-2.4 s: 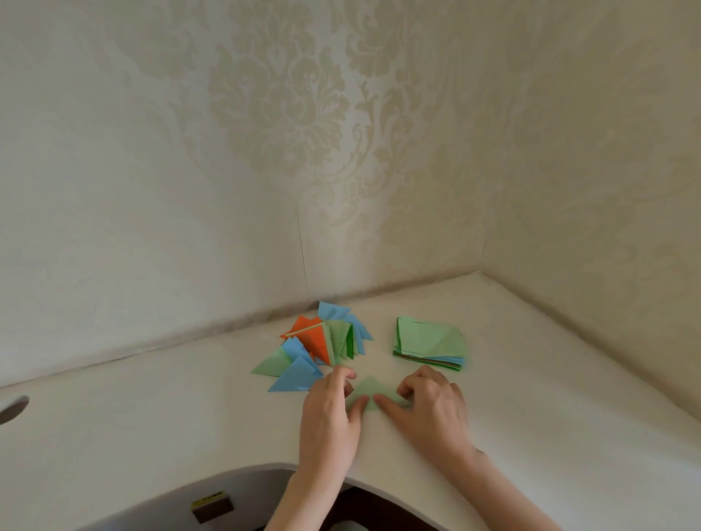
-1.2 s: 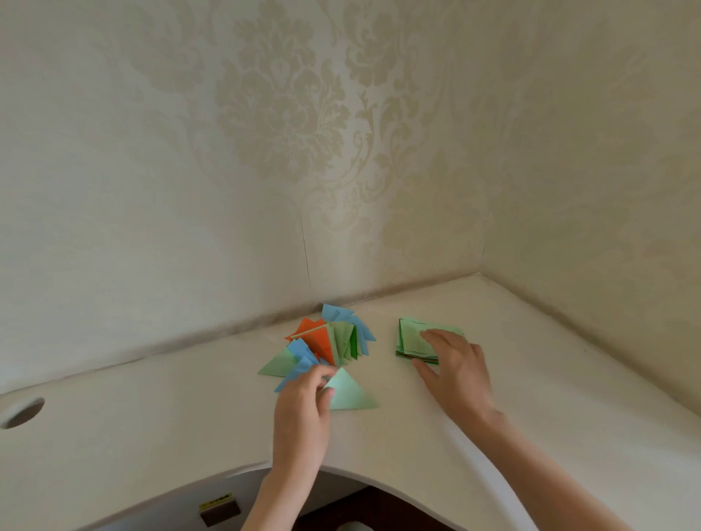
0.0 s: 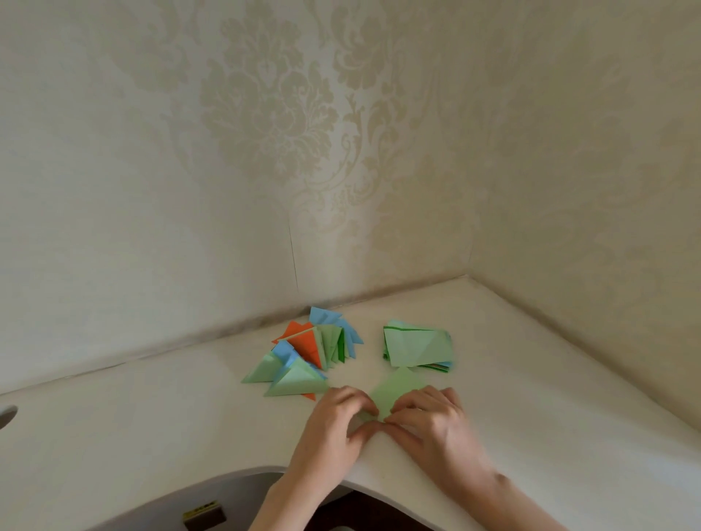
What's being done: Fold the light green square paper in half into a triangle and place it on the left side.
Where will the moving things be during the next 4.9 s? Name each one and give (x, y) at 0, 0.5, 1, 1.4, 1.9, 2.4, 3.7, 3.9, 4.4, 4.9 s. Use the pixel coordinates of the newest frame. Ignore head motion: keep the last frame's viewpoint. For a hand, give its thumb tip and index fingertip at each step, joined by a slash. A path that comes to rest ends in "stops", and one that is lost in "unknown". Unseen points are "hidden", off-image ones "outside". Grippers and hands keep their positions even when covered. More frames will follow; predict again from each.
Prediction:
light green paper: (396, 393) (390, 393) (388, 401) (380, 401) (390, 402) (387, 397) (374, 412) (372, 406) (368, 407) (366, 406)
left hand: (379, 422)/(378, 414) (383, 409)/(375, 404) (362, 407)/(374, 401) (353, 417)/(376, 396) (372, 410)/(374, 403) (386, 407)/(375, 389) (383, 411)/(367, 413) (368, 412)/(364, 403) (357, 412)/(362, 385) (359, 417)/(354, 406)
right hand: (383, 425)/(387, 426) (383, 416)/(397, 406) (390, 420)/(393, 407) (388, 404)/(392, 412) (388, 432)/(397, 426) (387, 414)/(400, 410) (384, 415)/(389, 410) (380, 408)/(390, 408) (381, 402)/(387, 388) (391, 402)/(388, 391)

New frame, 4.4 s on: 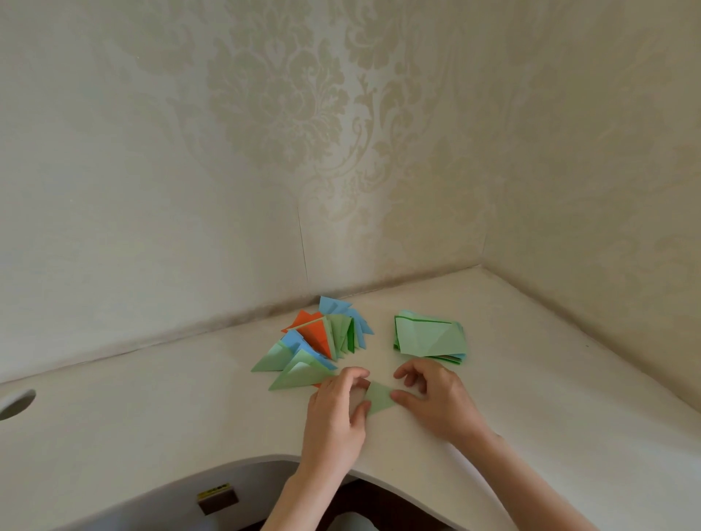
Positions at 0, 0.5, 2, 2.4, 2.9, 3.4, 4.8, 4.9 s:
light green paper: (378, 397) (377, 397) (322, 375) (300, 383) stops
light green paper: (428, 337) (428, 337) (418, 373) (415, 385) (416, 384) (412, 383) (408, 387) (408, 388)
left hand: (367, 402)/(372, 375) (369, 407)/(363, 396) (318, 378)/(330, 366) (402, 413)/(402, 393) (404, 394)/(402, 387) (373, 399)/(396, 383) (397, 396)/(394, 377) (393, 396)/(395, 382)
right hand: (391, 393)/(397, 379) (401, 392)/(398, 382) (414, 383)/(414, 382) (408, 408)/(405, 405) (404, 401)/(412, 377) (407, 404)/(414, 396) (410, 404)/(414, 389) (413, 407)/(413, 387)

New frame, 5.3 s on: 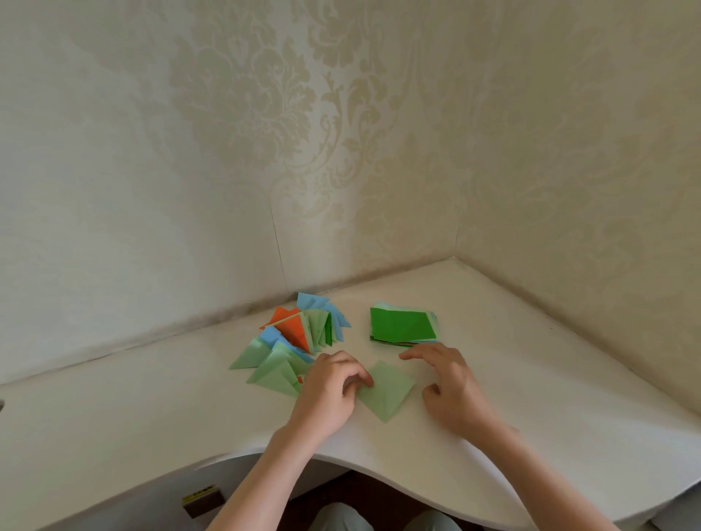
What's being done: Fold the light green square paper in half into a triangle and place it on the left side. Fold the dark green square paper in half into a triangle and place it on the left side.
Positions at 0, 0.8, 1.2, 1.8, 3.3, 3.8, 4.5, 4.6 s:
light green paper: (386, 390) (363, 384) (362, 378) (360, 384) (294, 368) (304, 370) (289, 371) (289, 371)
dark green paper: (402, 325) (402, 325) (402, 325) (402, 325) (397, 324) (373, 370) (382, 378) (383, 378)
left hand: (357, 380)/(373, 384) (361, 396)/(346, 398) (354, 388)/(353, 368) (327, 387)/(349, 376) (286, 370)/(286, 361) (300, 376)/(299, 372) (371, 394)/(369, 380) (373, 392)/(368, 379)
right hand: (438, 391)/(402, 359) (372, 386)/(383, 392) (362, 381)/(386, 388) (386, 385)/(384, 373) (389, 341)/(395, 341) (376, 381)/(381, 380) (375, 399)/(375, 396) (374, 398)/(376, 387)

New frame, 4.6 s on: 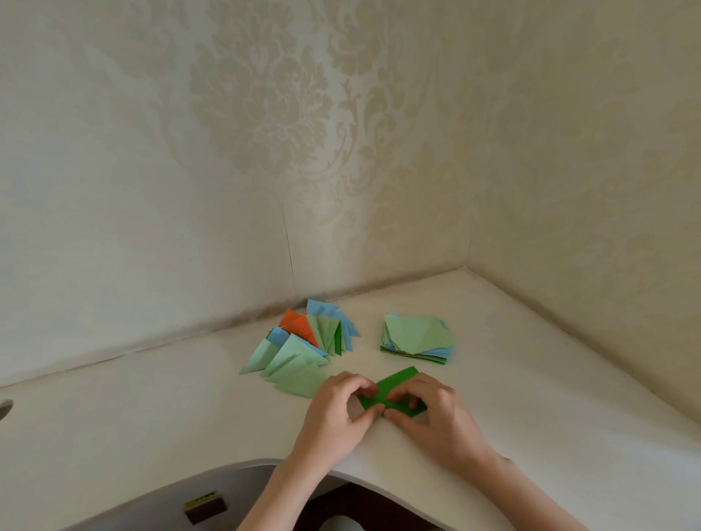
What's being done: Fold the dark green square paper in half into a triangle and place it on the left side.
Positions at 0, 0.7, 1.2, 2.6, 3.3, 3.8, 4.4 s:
dark green paper: (394, 391) (393, 392) (393, 395) (398, 401) (382, 406) (380, 397) (379, 400)
left hand: (383, 405)/(379, 391) (356, 404)/(377, 390) (366, 410)/(382, 400) (377, 400)/(383, 398) (398, 413)/(379, 409) (372, 401)/(367, 396) (351, 401)/(356, 393)
right hand: (384, 411)/(387, 399) (387, 411)/(391, 392) (399, 406)/(400, 407) (427, 415)/(409, 386) (395, 408)/(396, 406) (383, 402)/(404, 408) (403, 405)/(405, 395)

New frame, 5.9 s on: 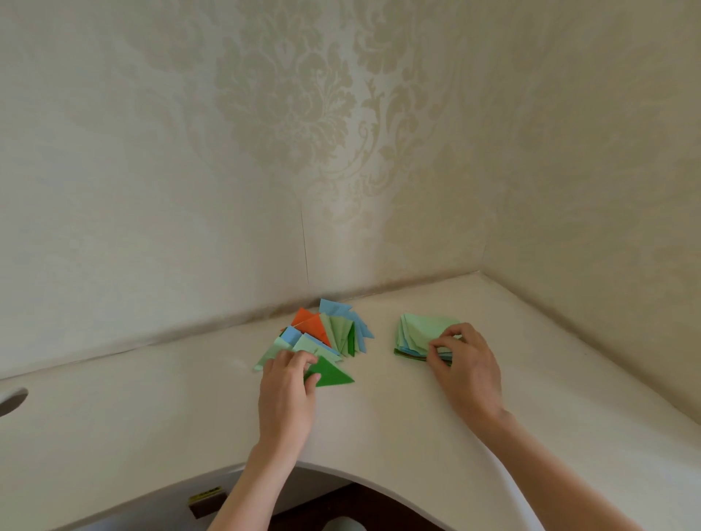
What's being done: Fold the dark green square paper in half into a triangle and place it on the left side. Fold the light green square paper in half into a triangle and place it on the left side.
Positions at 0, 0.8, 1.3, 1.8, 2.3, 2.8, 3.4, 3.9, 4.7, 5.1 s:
dark green paper: (326, 373) (328, 380) (333, 382) (340, 394) stops
light green paper: (428, 332) (431, 335) (422, 391) (427, 394) (419, 394) (413, 393) (415, 390) (408, 390) (414, 403) (418, 407)
left hand: (315, 377)/(314, 364) (315, 376)/(318, 375) (319, 378)/(320, 375) (411, 411)/(411, 394) (405, 407)/(412, 395) (375, 409)/(407, 395) (400, 408)/(407, 406) (406, 402)/(398, 388) (382, 397)/(401, 405) (400, 403)/(402, 402)
right hand: (433, 350)/(433, 347) (427, 365)/(427, 367) (431, 423)/(430, 424) (420, 426)/(420, 418) (414, 420)/(418, 400) (409, 418)/(412, 414) (427, 415)/(427, 414) (410, 402)/(425, 411) (460, 408)/(427, 385) (436, 400)/(423, 387)

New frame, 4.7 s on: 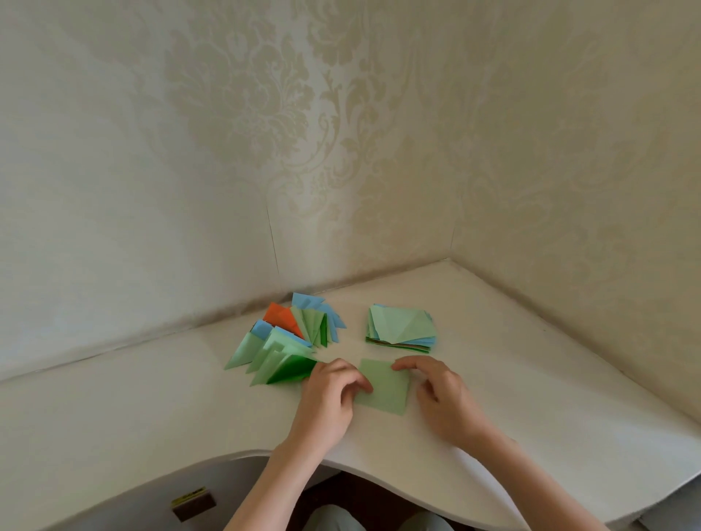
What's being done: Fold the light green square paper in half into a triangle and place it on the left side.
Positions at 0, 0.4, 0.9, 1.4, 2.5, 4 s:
light green paper: (383, 386) (386, 390) (372, 389) (366, 382) (367, 387) (283, 375)
left hand: (354, 383)/(372, 389) (369, 387)/(372, 387) (360, 405)/(356, 410) (359, 394)/(354, 375) (360, 389)/(363, 376) (267, 379)/(262, 371)
right hand: (428, 388)/(396, 369) (405, 383)/(393, 371) (384, 396)/(389, 391) (366, 386)/(387, 384) (377, 383)/(375, 370) (288, 370)/(294, 354)

